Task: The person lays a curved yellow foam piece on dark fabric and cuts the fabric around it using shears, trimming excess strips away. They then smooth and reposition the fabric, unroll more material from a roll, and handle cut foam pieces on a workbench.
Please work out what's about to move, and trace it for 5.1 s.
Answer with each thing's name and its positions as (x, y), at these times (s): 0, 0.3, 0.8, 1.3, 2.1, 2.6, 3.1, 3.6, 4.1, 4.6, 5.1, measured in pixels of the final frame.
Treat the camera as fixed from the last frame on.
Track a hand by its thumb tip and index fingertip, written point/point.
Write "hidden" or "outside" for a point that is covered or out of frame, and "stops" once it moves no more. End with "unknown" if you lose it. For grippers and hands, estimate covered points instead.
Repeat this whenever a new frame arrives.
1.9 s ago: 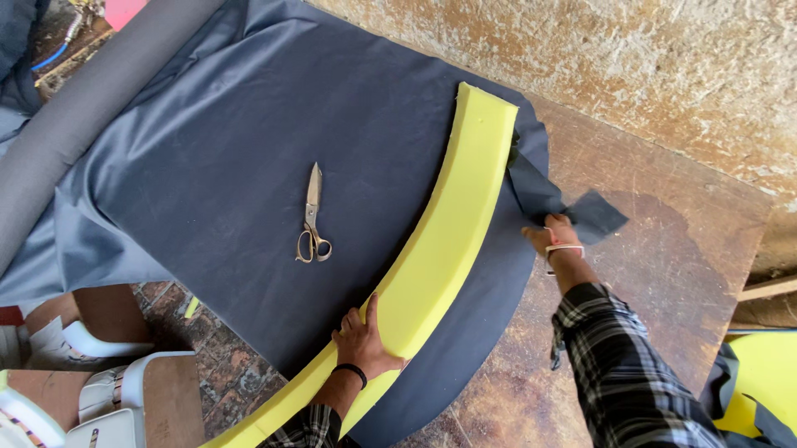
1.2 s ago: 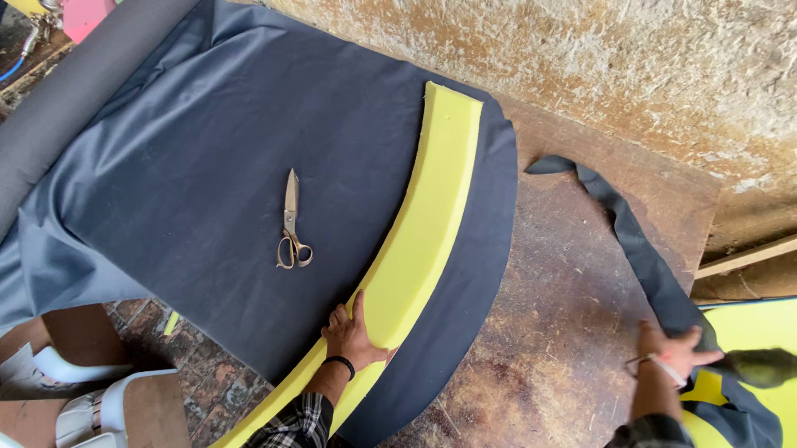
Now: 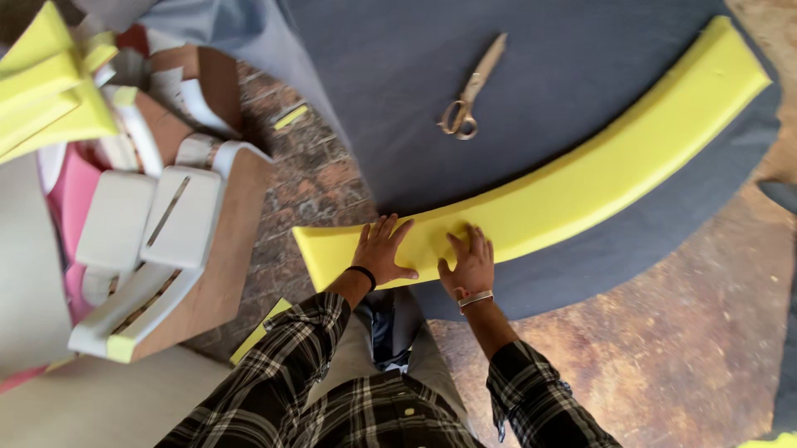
metal tailor's shears: (471, 91) (471, 91) (463, 136) (452, 192) (475, 352) (377, 331) (336, 330) (325, 318) (312, 293) (293, 280) (277, 269)
curved yellow foam piece: (567, 199) (553, 202) (521, 312) stops
large dark fabric sheet: (498, 87) (498, 87) (498, 87) (498, 87) (383, 175) (376, 167) (377, 172) (390, 173) (390, 164) (402, 165) (354, 114)
left hand: (414, 278)/(409, 221) (363, 256)/(355, 226) (302, 282)/(303, 273) (386, 308)/(395, 312) (313, 294)/(322, 294) (313, 296)/(323, 304) (323, 304)/(326, 321) (323, 310)/(316, 328) (295, 324)/(282, 334) (281, 295)/(292, 263) (277, 262)/(280, 257)
right hand: (445, 258)/(452, 233) (441, 166)/(462, 147) (448, 155)/(456, 157) (468, 208)/(462, 215) (496, 389)/(515, 385) (393, 369)/(409, 354) (335, 370)/(355, 378) (320, 341)/(341, 345) (305, 311)/(326, 320) (284, 306)/(298, 320) (248, 274)/(254, 285)

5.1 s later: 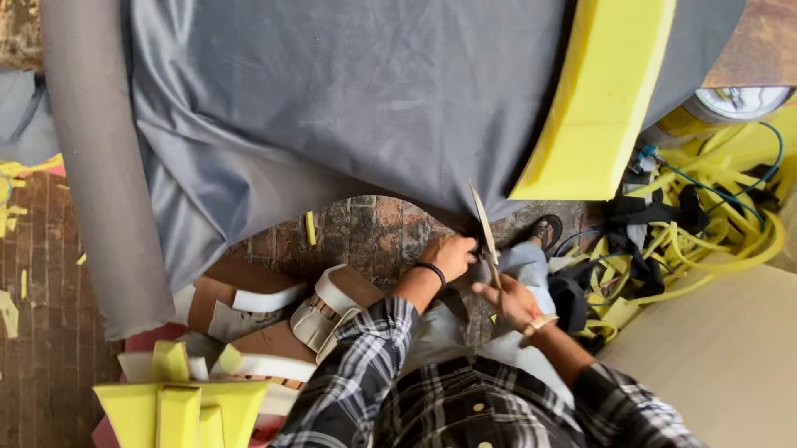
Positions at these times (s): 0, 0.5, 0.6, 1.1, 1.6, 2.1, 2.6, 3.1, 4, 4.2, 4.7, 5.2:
metal tailor's shears: (491, 248) (464, 229) (466, 221) (484, 178) (496, 158) (517, 138) (537, 103) (539, 55) outside outside outside outside
large dark fabric sheet: (361, 87) (349, 61) (349, 46) (356, 13) outside outside outside outside outside outside outside outside
left hand: (472, 257)/(467, 253) (427, 250)/(430, 251) (424, 249)/(427, 251) (422, 253)/(424, 252) (435, 230)/(437, 222) (464, 69)/(471, 26) (455, 46)/outside (449, 11)/outside outside outside outside outside
right hand: (477, 287)/(486, 292) (437, 250)/(439, 263) (441, 240)/(439, 255) (453, 199)/(455, 220) (467, 175)/(466, 199) (490, 158)/(493, 180) (508, 128)/(514, 159) (515, 68)/(516, 104) outside/(547, 16) outside outside outside

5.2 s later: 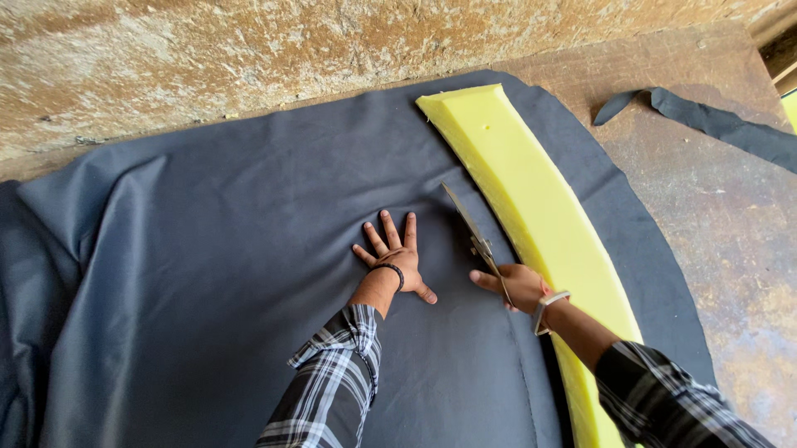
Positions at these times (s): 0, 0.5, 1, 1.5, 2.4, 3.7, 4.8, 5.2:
metal tailor's shears: (481, 245) (464, 206) (434, 161) (416, 142) (419, 148) (408, 137) (405, 141) (407, 144)
large dark fabric sheet: (274, 261) (253, 264) (259, 261) (251, 250) (251, 249) (253, 247) (254, 252) (254, 254)
left hand: (434, 304)/(407, 212) (434, 281)/(407, 194) (436, 271)/(407, 185) stops
right hand: (471, 275)/(494, 292) (455, 239)/(482, 248) (430, 195)/(461, 204) (411, 171)/(437, 177) (414, 178)/(440, 193) (406, 162)/(433, 182) (399, 167)/(424, 187) (401, 173)/(424, 191)

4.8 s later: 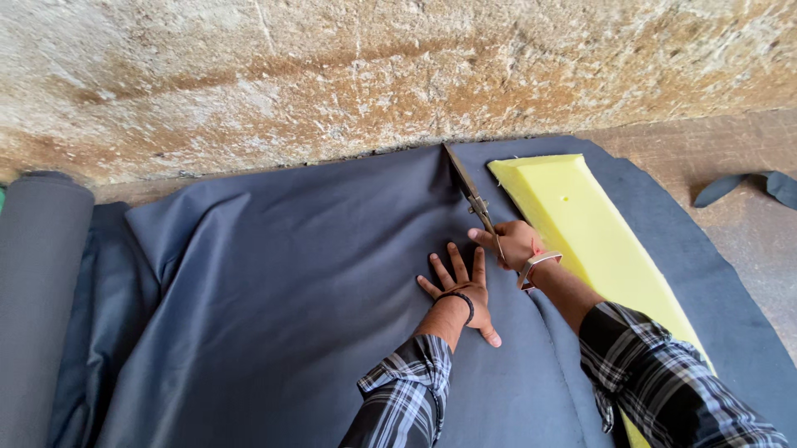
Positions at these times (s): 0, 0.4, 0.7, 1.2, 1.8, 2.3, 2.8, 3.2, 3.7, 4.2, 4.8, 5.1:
metal tailor's shears: (478, 205) (480, 209) (482, 209) (490, 216) outside outside outside outside outside outside outside outside
large dark fabric sheet: (318, 303) (317, 305) (319, 305) (317, 306) (338, 343) (380, 393) (349, 417) (330, 438) stops
right hand: (469, 231)/(492, 253) (470, 238)/(492, 258) (473, 237)/(494, 257) (481, 250)/(502, 275) outside outside outside outside outside outside outside outside

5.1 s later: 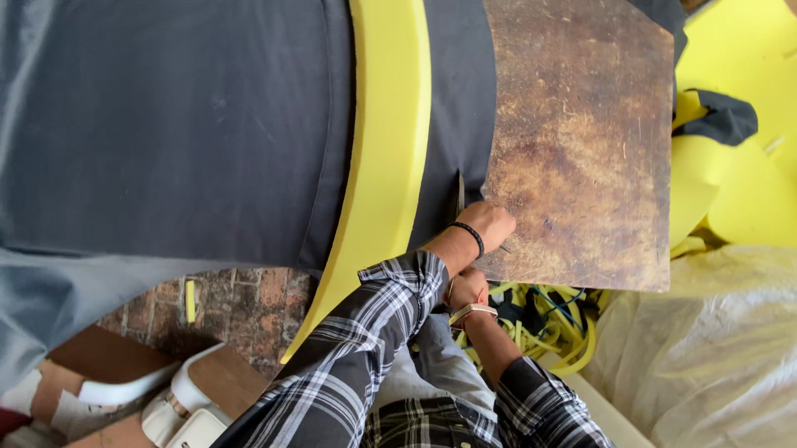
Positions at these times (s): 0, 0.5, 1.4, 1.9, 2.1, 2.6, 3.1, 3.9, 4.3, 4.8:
metal tailor's shears: (460, 218) (461, 188) (467, 138) (460, 95) (461, 73) (463, 57) (458, 34) outside outside outside
curved yellow foam piece: (389, 137) (389, 137) (389, 137) (389, 137) (389, 137) (398, 80) (399, 76) (407, 69) stops
dark fabric strip: hidden (485, 182) (526, 143) (550, 106) (557, 101) (513, 56) stops
left hand: (494, 227)/(494, 229) (524, 216)/(527, 219) (609, 134)/(610, 136) (667, 98)/(667, 99) (701, 86)/(699, 86) (411, 3)/outside (407, 16)/outside stops
right hand: (443, 263)/(444, 267) (437, 222)/(445, 235) (451, 160)/(468, 185) (443, 110)/(461, 141) (443, 100)/(462, 129) (449, 87)/(469, 107) (443, 59)/(462, 83) (432, 21)/(455, 45) (430, 4)/(454, 26) outside

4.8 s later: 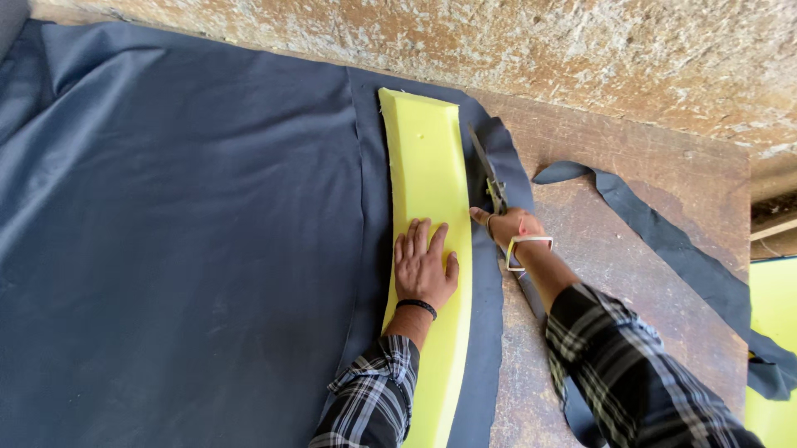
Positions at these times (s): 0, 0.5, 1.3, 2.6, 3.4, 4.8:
metal tailor's shears: (496, 189) (495, 162) (497, 141) (696, 428) outside (596, 410)
curved yellow foam piece: (438, 299) (440, 296) (437, 290) (425, 332) (427, 345) (404, 317)
dark fabric strip: (536, 305) (536, 305) (536, 305) (536, 305) outside hidden
left hand: (451, 254)/(441, 224) (451, 253)/(442, 225) (451, 254)/(442, 225) (470, 308)/(454, 256) (465, 389)/(467, 311) (433, 414)/(441, 365)
right hand: (474, 214)/(505, 232) (476, 193)/(510, 206) (477, 172)/(514, 173) (663, 434)/(651, 447) outside (575, 446)/outside

